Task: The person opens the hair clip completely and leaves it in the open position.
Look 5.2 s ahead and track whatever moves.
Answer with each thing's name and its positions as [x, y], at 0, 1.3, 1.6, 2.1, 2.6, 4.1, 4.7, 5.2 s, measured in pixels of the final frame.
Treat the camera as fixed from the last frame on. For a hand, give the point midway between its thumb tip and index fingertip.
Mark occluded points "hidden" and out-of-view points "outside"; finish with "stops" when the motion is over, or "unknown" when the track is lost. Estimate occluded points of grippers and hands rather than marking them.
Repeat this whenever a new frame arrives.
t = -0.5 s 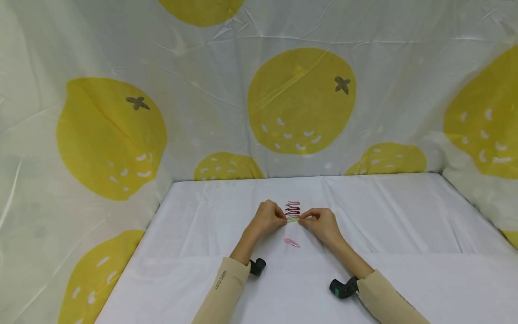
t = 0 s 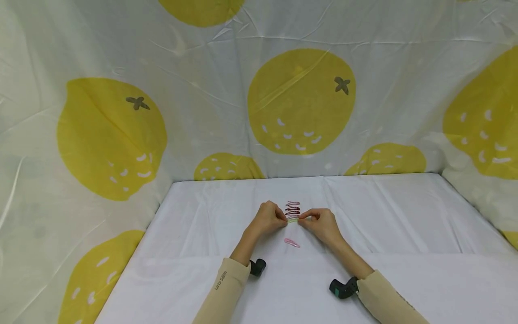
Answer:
pink hair clip: [291, 242] [291, 242] [292, 242] [292, 239] [291, 230] [293, 228] stops
left hand: [281, 224] [278, 234] [281, 242] [281, 239] [281, 228] [282, 232] [282, 227] [284, 228]
right hand: [294, 220] [294, 231] [290, 242] [291, 241] [291, 237] [293, 230] stops

